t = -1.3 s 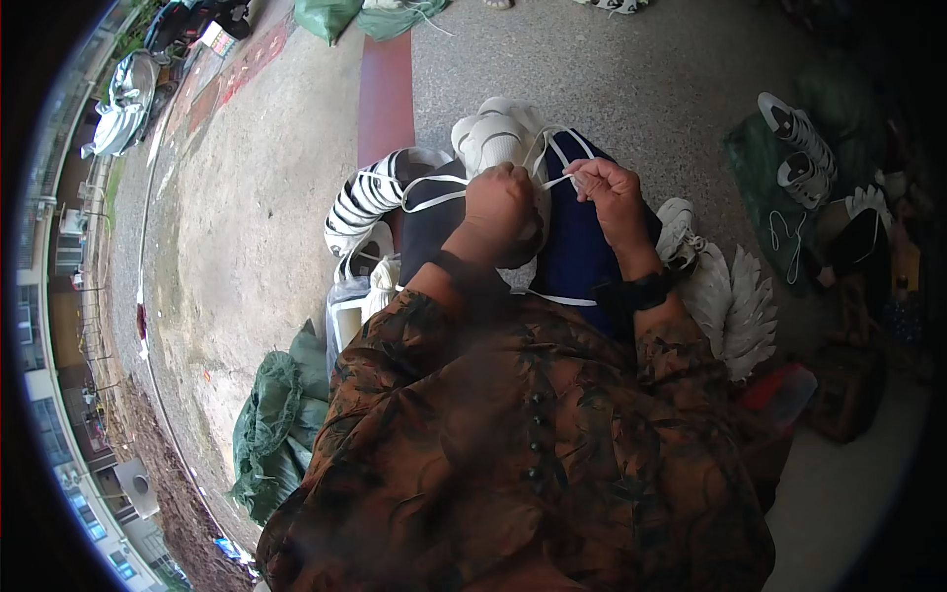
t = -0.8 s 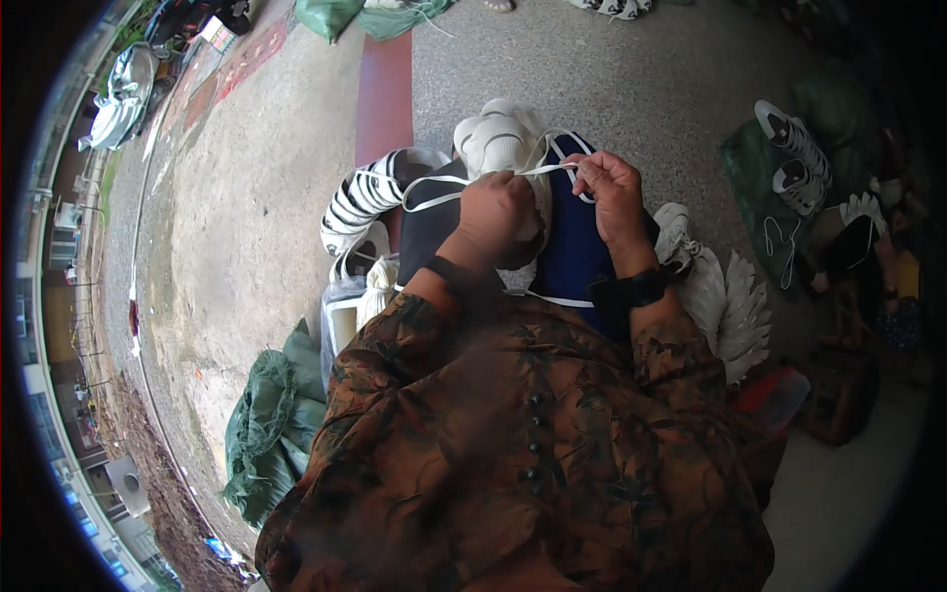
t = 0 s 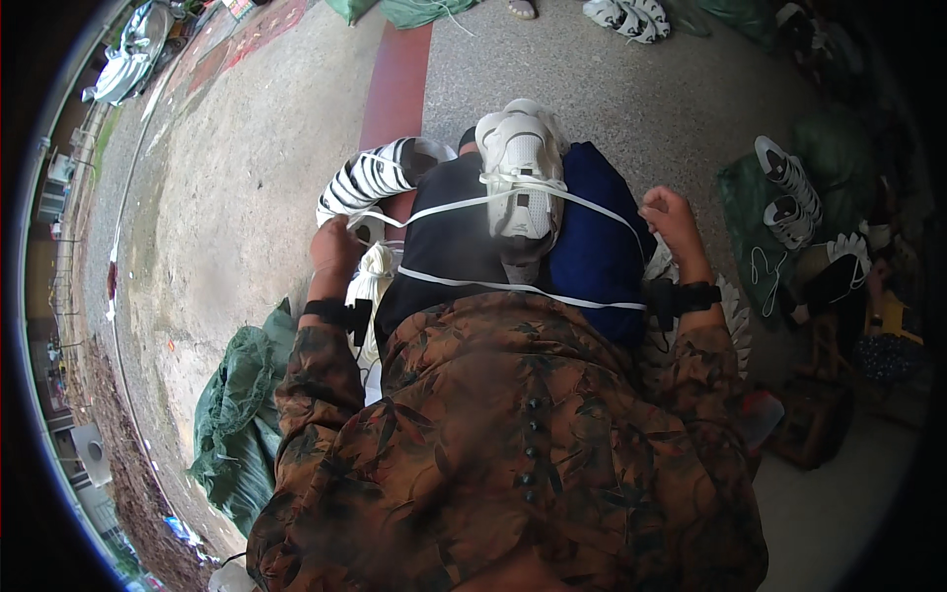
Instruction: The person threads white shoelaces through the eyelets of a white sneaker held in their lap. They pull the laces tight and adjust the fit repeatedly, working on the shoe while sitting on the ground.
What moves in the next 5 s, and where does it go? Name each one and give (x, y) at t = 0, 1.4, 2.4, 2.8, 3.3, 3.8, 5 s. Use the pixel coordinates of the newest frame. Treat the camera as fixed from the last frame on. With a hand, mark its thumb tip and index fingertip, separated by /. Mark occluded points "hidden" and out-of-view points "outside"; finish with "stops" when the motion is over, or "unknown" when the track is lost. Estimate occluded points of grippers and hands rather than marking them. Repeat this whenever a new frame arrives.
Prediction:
white shoelace: (522, 186) (526, 183) (525, 187) (523, 188) (530, 166) (531, 167) (525, 174)
left hand: (347, 231)/(347, 225) (496, 168)/(499, 186) (459, 186)/(450, 173) (473, 201)/(454, 171) (517, 175)/(512, 154) (510, 184)/(504, 184) (307, 298)/(304, 302)
right hand: (644, 210)/(646, 206) (555, 183)/(557, 187) (610, 184)/(613, 179) (579, 209)/(593, 170) (545, 168)/(544, 157) (562, 159)/(560, 157) (749, 283)/(750, 285)

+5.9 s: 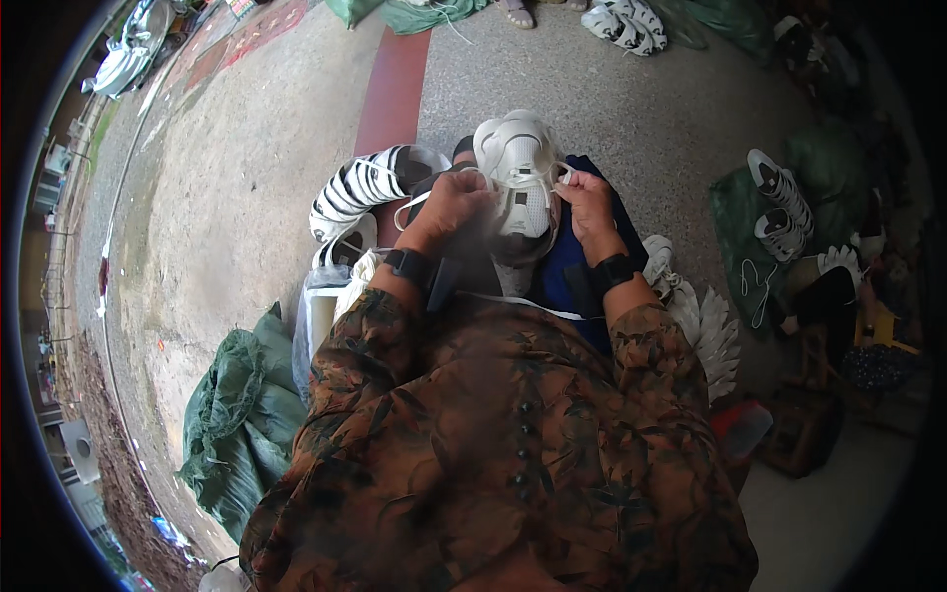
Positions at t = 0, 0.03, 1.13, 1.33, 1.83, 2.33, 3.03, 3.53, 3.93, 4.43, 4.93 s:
white sneaker: (521, 184) (520, 184) (520, 177) (519, 172) (521, 167) (515, 157) (518, 179) (514, 172) (516, 168) (517, 183) (515, 183)
white shoelace: (524, 176) (523, 176) (518, 177) (512, 178) (513, 178) (495, 174) (520, 181) (514, 185) (515, 177) (530, 179) (529, 179)
left hand: (495, 195)/(487, 201) (495, 196)/(487, 201) (499, 192)/(494, 201) (500, 191)/(491, 197) (513, 202)/(504, 203) (490, 194)/(492, 192) (514, 215)/(511, 207) (501, 213)/(498, 211) (517, 209)/(514, 201) (509, 207)/(508, 204) (511, 199)/(512, 199)
right hand: (552, 183)/(561, 190) (551, 186)/(560, 192) (552, 198)/(554, 196) (534, 199)/(532, 195) (527, 194)/(520, 189) (504, 194)/(504, 193) (543, 205)/(544, 203) (536, 195)/(536, 194) (523, 211)/(517, 214) (572, 188)/(568, 184) (561, 198)/(558, 194)

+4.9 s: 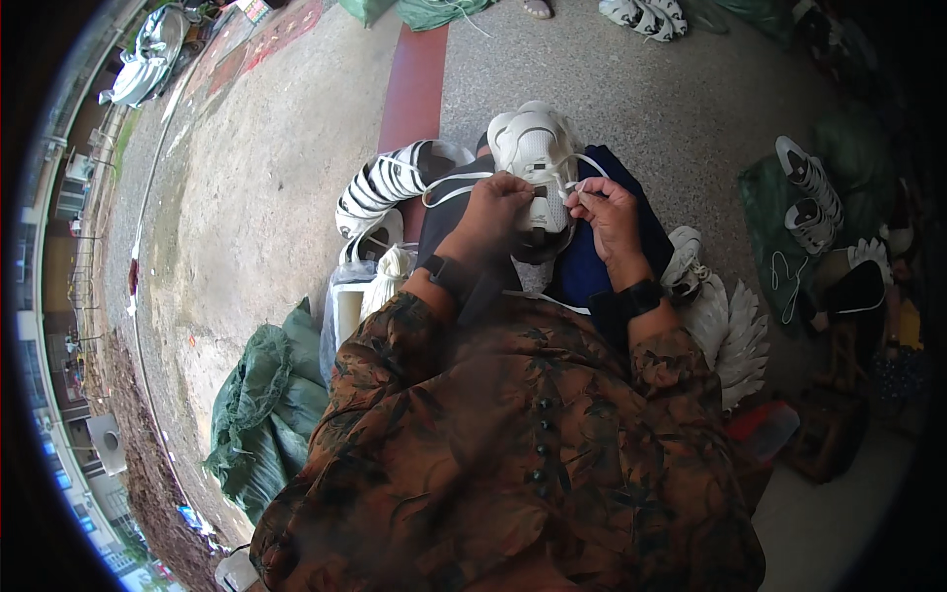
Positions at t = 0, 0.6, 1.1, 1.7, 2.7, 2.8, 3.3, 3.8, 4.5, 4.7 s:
right hand: (580, 192)/(576, 188) (569, 193)/(569, 195) (567, 194)/(566, 195) (555, 193)/(556, 193) (557, 195)/(558, 194) (556, 193)/(556, 192) (553, 189)/(552, 187) (555, 200)/(551, 192) (553, 217)/(555, 214) (553, 244)/(547, 244)

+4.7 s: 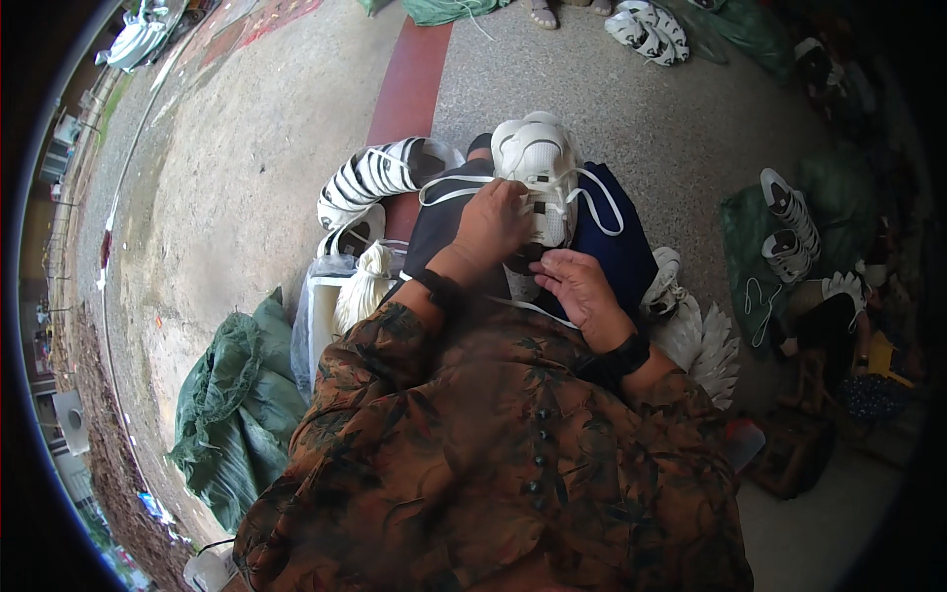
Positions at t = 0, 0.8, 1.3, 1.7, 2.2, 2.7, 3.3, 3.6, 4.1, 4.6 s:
white shoelace: (545, 186) (543, 186) (543, 188) (551, 186) (544, 189) (548, 189) (570, 193) (565, 191) (565, 193) (538, 190)
left hand: (527, 213)/(524, 193) (521, 209)/(517, 200) (522, 213)/(520, 205) (540, 223)/(542, 213) (583, 262)/(591, 253) (521, 211)/(526, 204) (552, 213)/(539, 212) (544, 232)/(535, 221) (540, 200)/(537, 201) (489, 202)/(493, 201)
right hand: (548, 256)/(541, 255) (549, 223)/(543, 212) (537, 223)/(532, 209) (528, 232)/(528, 207) (547, 239)/(540, 220) (525, 229)/(525, 211) (511, 236)/(510, 225) (509, 245)/(507, 235) (525, 227)/(525, 208) (534, 211)/(530, 201)

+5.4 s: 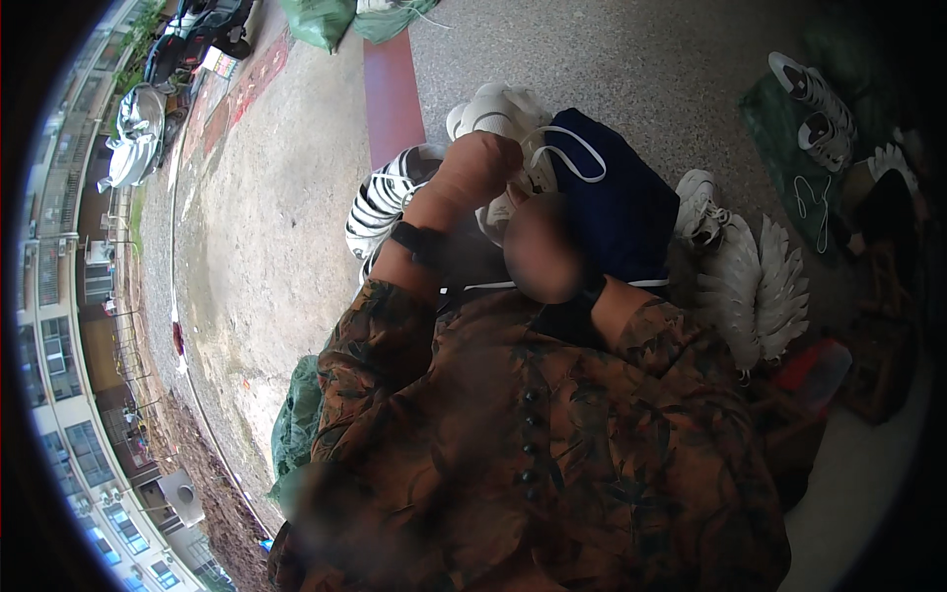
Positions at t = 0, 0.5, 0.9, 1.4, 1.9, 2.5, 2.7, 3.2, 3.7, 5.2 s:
white shoelace: (530, 160) (525, 157) (516, 159) (509, 162) stops
left hand: (505, 168)/(507, 166) (501, 186)/(503, 183) (500, 200)/(494, 180) (504, 202)/(499, 181) (504, 196)/(493, 183) (500, 197)/(488, 179) (504, 197)/(488, 180) (500, 202)/(489, 191) (484, 191)/(490, 177) (493, 198)/(487, 192)

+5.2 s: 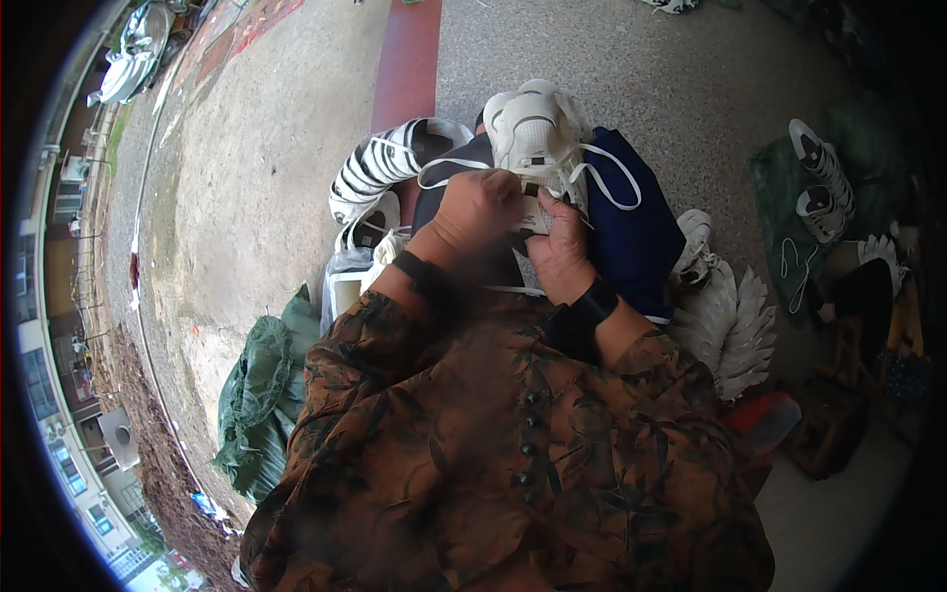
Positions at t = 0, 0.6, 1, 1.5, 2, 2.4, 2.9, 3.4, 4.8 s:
left hand: (515, 200)/(510, 193) (518, 190)/(518, 186) (489, 174)/(489, 177) (522, 194)/(520, 184) (420, 191)/(420, 189) (377, 214)/(377, 205) (506, 175)/(501, 172) (513, 164)/(514, 180) (520, 183)/(496, 155)
right hand: (541, 186)/(540, 170) (538, 187)/(539, 168) (568, 202)/(550, 196) (578, 190)/(576, 215) (677, 191)/(674, 207) (681, 199)/(688, 190) (575, 167)/(575, 163) (561, 156)/(562, 172) (574, 193)/(592, 194)

